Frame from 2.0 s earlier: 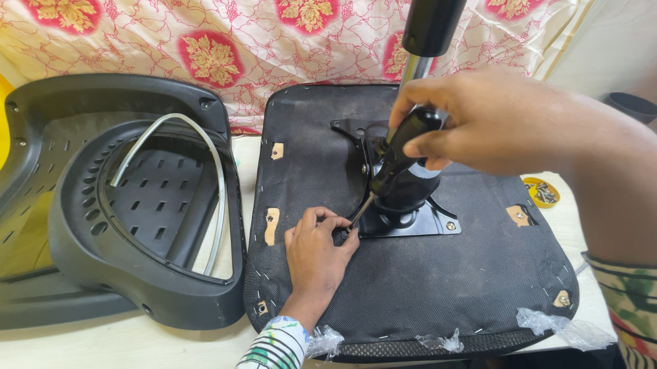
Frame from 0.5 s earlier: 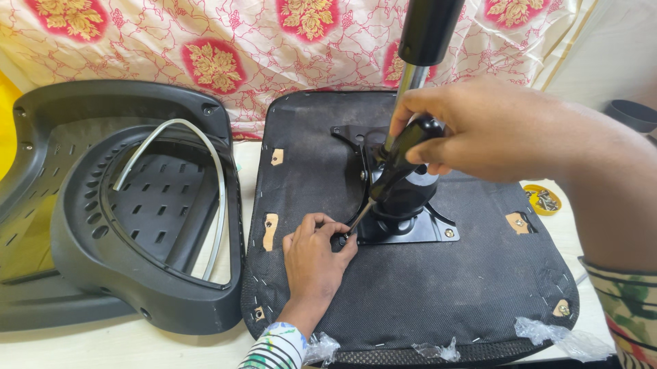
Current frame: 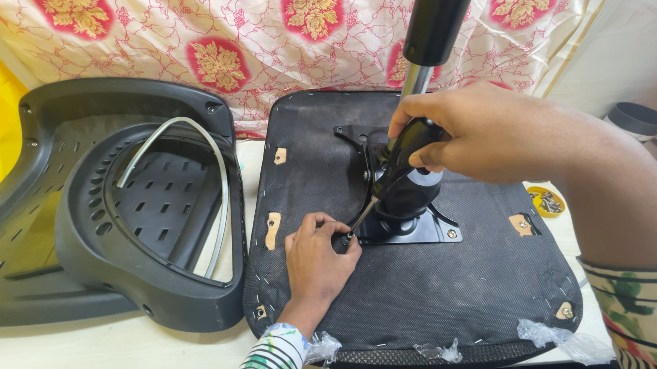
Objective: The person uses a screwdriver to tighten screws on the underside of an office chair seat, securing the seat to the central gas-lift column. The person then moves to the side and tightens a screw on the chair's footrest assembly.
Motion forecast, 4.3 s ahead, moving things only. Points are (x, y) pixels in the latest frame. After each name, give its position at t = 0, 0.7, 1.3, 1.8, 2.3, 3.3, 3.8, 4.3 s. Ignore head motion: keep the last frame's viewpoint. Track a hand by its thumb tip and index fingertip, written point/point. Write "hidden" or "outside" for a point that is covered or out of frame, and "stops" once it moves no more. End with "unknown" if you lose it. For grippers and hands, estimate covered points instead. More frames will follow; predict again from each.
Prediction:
right hand: (410, 166)/(398, 139) (400, 159)/(425, 142) (395, 153)/(426, 145) (395, 164)/(405, 142) (404, 163)/(397, 139) (422, 162)/(405, 138) (390, 165)/(379, 130) (394, 146)/(413, 126)

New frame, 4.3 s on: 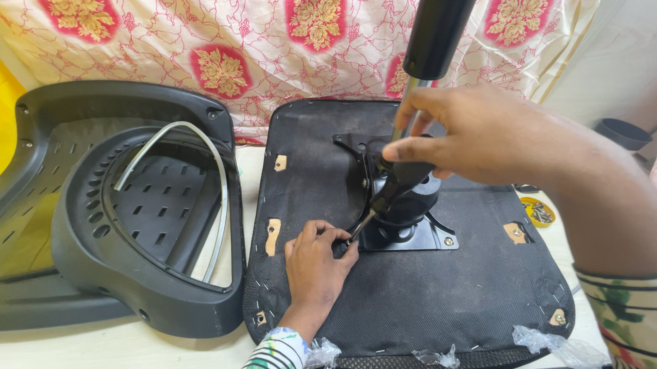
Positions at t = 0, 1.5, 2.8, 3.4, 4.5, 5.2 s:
right hand: (397, 154)/(415, 136) (432, 179)/(407, 152) (411, 160)/(400, 144) (415, 178)/(395, 152) (396, 158)/(421, 153) (385, 173)/(406, 150)

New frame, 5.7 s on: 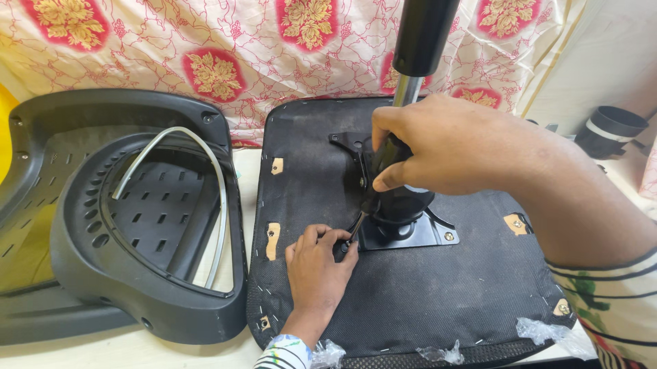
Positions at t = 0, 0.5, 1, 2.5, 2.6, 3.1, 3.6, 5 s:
right hand: (376, 186)/(390, 150) (398, 188)/(388, 152) (386, 182)/(398, 154) (390, 173)/(414, 146) (373, 165)/(414, 144) (376, 181)/(383, 143) (389, 199)/(371, 148) (380, 166)/(421, 157)

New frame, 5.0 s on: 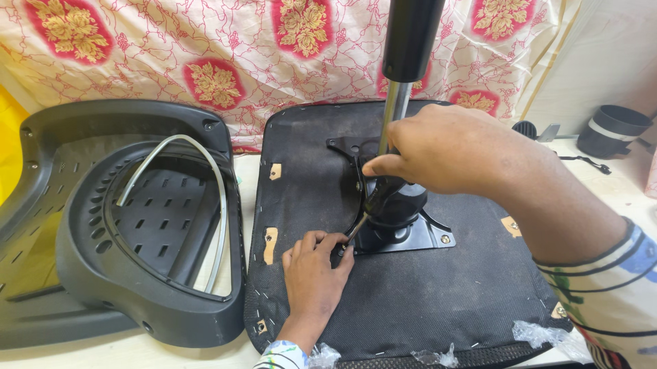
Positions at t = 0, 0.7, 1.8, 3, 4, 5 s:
right hand: (371, 170)/(412, 161) (373, 188)/(377, 151) (360, 168)/(400, 151) (355, 188)/(353, 153) (367, 163)/(403, 152) (389, 204)/(376, 165)

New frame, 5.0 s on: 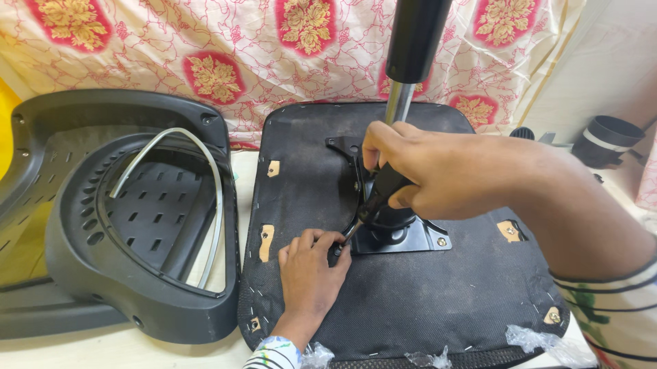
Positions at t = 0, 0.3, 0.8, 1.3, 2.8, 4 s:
black-handled screwdriver: (375, 200) (375, 195) (376, 193) (369, 192) (370, 198) (364, 188)
left hand: (347, 250)/(342, 242) (347, 250)/(342, 242) (347, 251)/(340, 244) (348, 251)/(341, 242) (349, 251)/(342, 241) (348, 211)/(339, 210)
right hand: (390, 205)/(377, 165) (371, 190)/(371, 156) (389, 192)/(388, 153) (364, 175)/(398, 144) (377, 206)/(374, 158) (365, 189)/(379, 173)

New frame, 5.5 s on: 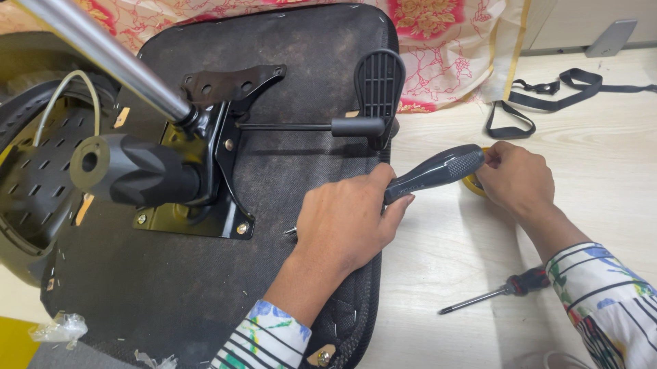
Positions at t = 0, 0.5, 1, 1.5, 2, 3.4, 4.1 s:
black-handled screwdriver: (395, 189) (384, 190) (375, 125) (334, 99) (356, 86) (386, 82) hidden
silver screw: hidden hidden hidden (411, 80) (401, 94) (395, 111) (382, 123)
left hand: (407, 201)/(384, 201) (402, 201)/(381, 198) (392, 137)/(379, 162) (347, 95)/(349, 108) (373, 70)/(364, 95) (410, 85)/(391, 87) (388, 133)/(372, 121)
right hand: (471, 160)/(487, 162) (492, 157)/(499, 156) (533, 18)/(532, 12) (414, 87)/(408, 73) (404, 99)/(392, 91) (404, 40)/(397, 52) unknown

